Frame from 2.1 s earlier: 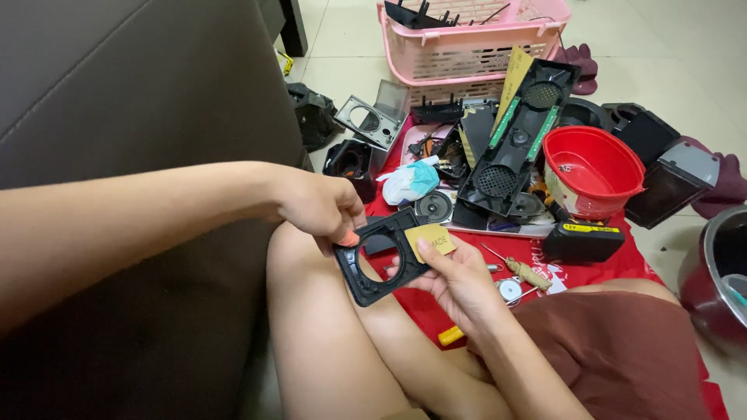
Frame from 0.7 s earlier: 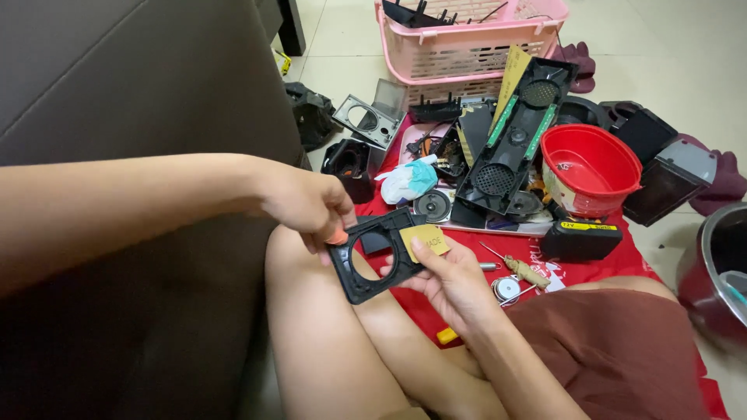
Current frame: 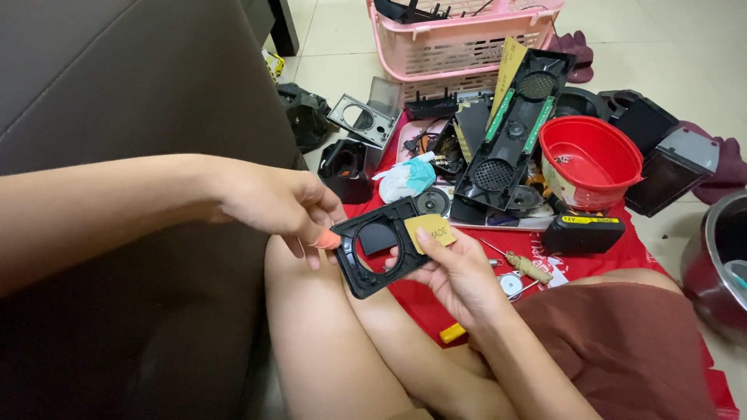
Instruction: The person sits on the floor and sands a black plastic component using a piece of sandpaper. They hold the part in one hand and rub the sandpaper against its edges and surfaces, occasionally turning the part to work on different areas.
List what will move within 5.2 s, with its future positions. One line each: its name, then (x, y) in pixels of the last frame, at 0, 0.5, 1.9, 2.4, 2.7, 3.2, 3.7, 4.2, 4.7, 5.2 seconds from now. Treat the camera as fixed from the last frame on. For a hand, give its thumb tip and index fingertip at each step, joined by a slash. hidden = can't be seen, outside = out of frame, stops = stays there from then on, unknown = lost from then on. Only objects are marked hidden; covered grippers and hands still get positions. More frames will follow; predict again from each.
black plastic speaker faceplate with round hole: (381, 247) (396, 251) (403, 261) (406, 262) (407, 261) (400, 266) (392, 275) (391, 279) (396, 275) (400, 276)
small piece of yellow sandpaper: (431, 231) (436, 209) (439, 233) (447, 240) (447, 239) (438, 243) (431, 250) (431, 254) (437, 252) (439, 252)
left hand: (323, 237)/(337, 243) (368, 240)/(357, 244) (384, 218)/(387, 229) (337, 240)/(342, 253) (336, 251)/(340, 260) (345, 246)/(343, 253) (348, 243)/(337, 254) (350, 234)/(342, 240) (347, 230)/(340, 234) (347, 224)/(345, 232)
right hand: (425, 234)/(414, 222) (430, 212)/(428, 212) (428, 237)/(439, 228) (434, 243)/(444, 234) (436, 241)/(445, 233) (426, 247)/(436, 236) (420, 255)/(430, 245) (418, 257)/(429, 246) (427, 256)/(437, 246) (428, 256)/(439, 247)

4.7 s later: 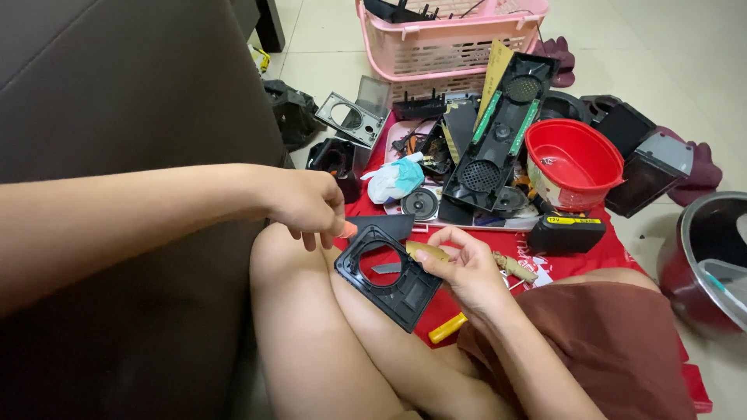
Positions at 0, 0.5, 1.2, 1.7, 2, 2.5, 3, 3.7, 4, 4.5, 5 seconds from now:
black plastic speaker faceplate with round hole: (388, 275) (391, 276) (382, 270) (385, 266) (385, 264) (385, 266) (382, 267) (379, 270) (379, 270) (373, 260) (375, 259)
small piece of yellow sandpaper: (427, 252) (430, 252) (424, 247) (425, 242) (425, 241) (423, 242) (421, 243) (419, 247) (418, 245) (414, 238) (418, 238)
left hand: (339, 231)/(331, 235) (339, 225)/(336, 233) (326, 233)/(330, 245) (324, 237)/(329, 246) (327, 233)/(332, 241) (319, 226)/(330, 238) (318, 224)/(314, 232) (315, 227)/(312, 240) (341, 235)/(336, 243) (333, 219)/(329, 223) (333, 218)/(329, 227)
right hand: (417, 256)/(428, 246) (419, 256)/(430, 247) (414, 253)/(422, 240) (417, 248)/(423, 236) (417, 246)/(426, 234) (415, 247)/(422, 235) (414, 251)/(421, 237) (414, 255)/(419, 238) (410, 252)/(418, 237) (402, 238)/(411, 234) (408, 237)/(416, 232)

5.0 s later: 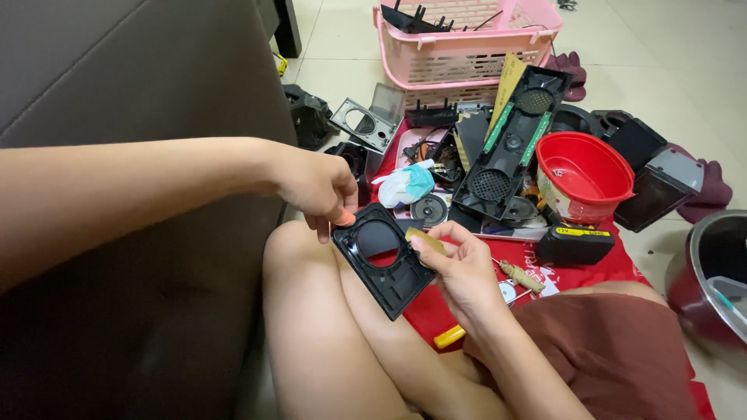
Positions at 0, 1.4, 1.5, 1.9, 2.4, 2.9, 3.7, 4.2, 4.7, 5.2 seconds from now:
black plastic speaker faceplate with round hole: (384, 260) (362, 249) (364, 249) (378, 250) (367, 229) (377, 224) (415, 247) (410, 266) (404, 263) (401, 260)
small piece of yellow sandpaper: (426, 241) (410, 237) (411, 236) (436, 241) (415, 247) (427, 240) (467, 245) (458, 250) (449, 246) (446, 243)
left hand: (345, 218)/(341, 226) (348, 191)/(351, 208) (347, 192)/(354, 209) (365, 199)/(372, 214) (350, 176)/(356, 191) (364, 170)/(366, 185) (406, 242)/(404, 223) (395, 248)/(407, 239) (340, 234)/(343, 237) (332, 230)/(340, 236)
right hand: (417, 240)/(424, 236) (411, 231)/(419, 233) (414, 231)/(421, 232) (426, 232)/(428, 233) (406, 238)/(403, 233) (417, 232)/(413, 227) (454, 234)/(463, 229) (443, 240)/(452, 230) (433, 238)/(441, 232) (430, 236)/(438, 229)

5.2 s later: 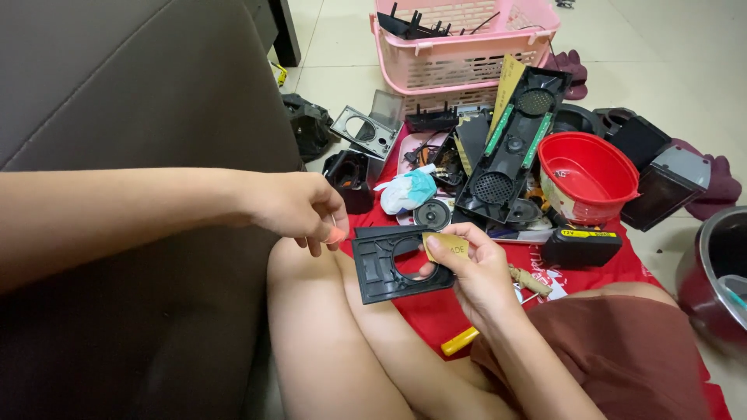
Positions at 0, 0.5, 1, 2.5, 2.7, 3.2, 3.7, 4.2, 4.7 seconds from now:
left hand: (331, 237)/(339, 243) (357, 223)/(341, 225) (344, 240)/(343, 249) (341, 254)/(341, 258) (343, 252)/(343, 257) (355, 246)/(355, 256) (378, 228)/(378, 238) (340, 239)/(346, 240) (340, 235)/(349, 247)
right hand: (429, 240)/(438, 233) (433, 236)/(440, 229) (432, 241)/(439, 234) (429, 240)/(436, 231) (429, 241)/(436, 231) (434, 238)/(440, 229) (443, 231)/(451, 225) (416, 242)/(426, 235) (425, 240)/(434, 233)

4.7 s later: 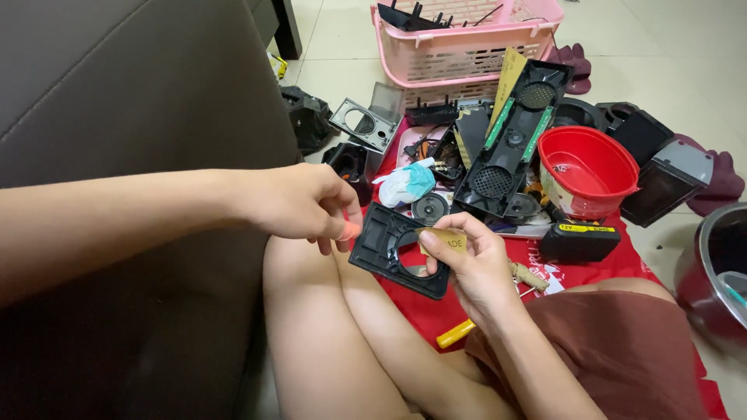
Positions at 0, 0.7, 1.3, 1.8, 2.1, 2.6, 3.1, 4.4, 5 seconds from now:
black plastic speaker faceplate with round hole: (398, 250) (406, 240) (420, 234) (434, 231) (430, 237) (420, 240) (427, 240) (445, 241) (437, 252)
small piece of yellow sandpaper: (444, 241) (451, 237) (466, 232) (479, 228) (475, 236) (465, 238) (474, 239) (481, 247) (472, 250)
left hand: (337, 230)/(347, 242) (368, 227)/(356, 241) (335, 256)/(338, 263) (353, 239)/(353, 243) (404, 241)/(392, 247) (383, 225)/(373, 237) (384, 223)/(381, 233) (426, 231)/(420, 229) (411, 234)/(420, 214)
right hand: (424, 234)/(433, 227) (434, 227)/(441, 221) (451, 220)/(458, 214) (465, 219)/(473, 214) (460, 225)/(468, 220) (452, 229)/(457, 223) (459, 230)/(466, 224) (470, 235)/(476, 231) (458, 243)/(465, 234)

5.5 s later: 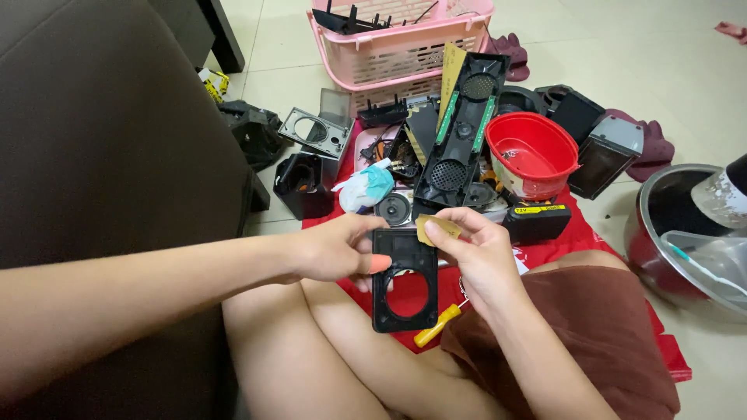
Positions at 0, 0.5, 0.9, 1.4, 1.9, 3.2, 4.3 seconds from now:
black plastic speaker faceplate with round hole: (405, 279) (470, 252) (470, 257) (466, 235) (499, 224) (655, 278) (561, 255)
small piece of yellow sandpaper: (438, 229) (507, 247) (504, 246) (483, 206) (523, 206) (680, 272) (564, 207)
left hand: (388, 262)/(392, 255) (450, 215)/(459, 243) (464, 225)/(469, 241) (463, 211)/(463, 227) (499, 197)/(501, 210) (658, 246)/(655, 264) (520, 201)/(543, 222)
right hand: (424, 229)/(431, 217) (496, 240)/(506, 236) (484, 243)/(492, 236) (472, 209)/(479, 203) (508, 203)/(517, 199) (666, 262)/(669, 266) (542, 213)/(546, 195)

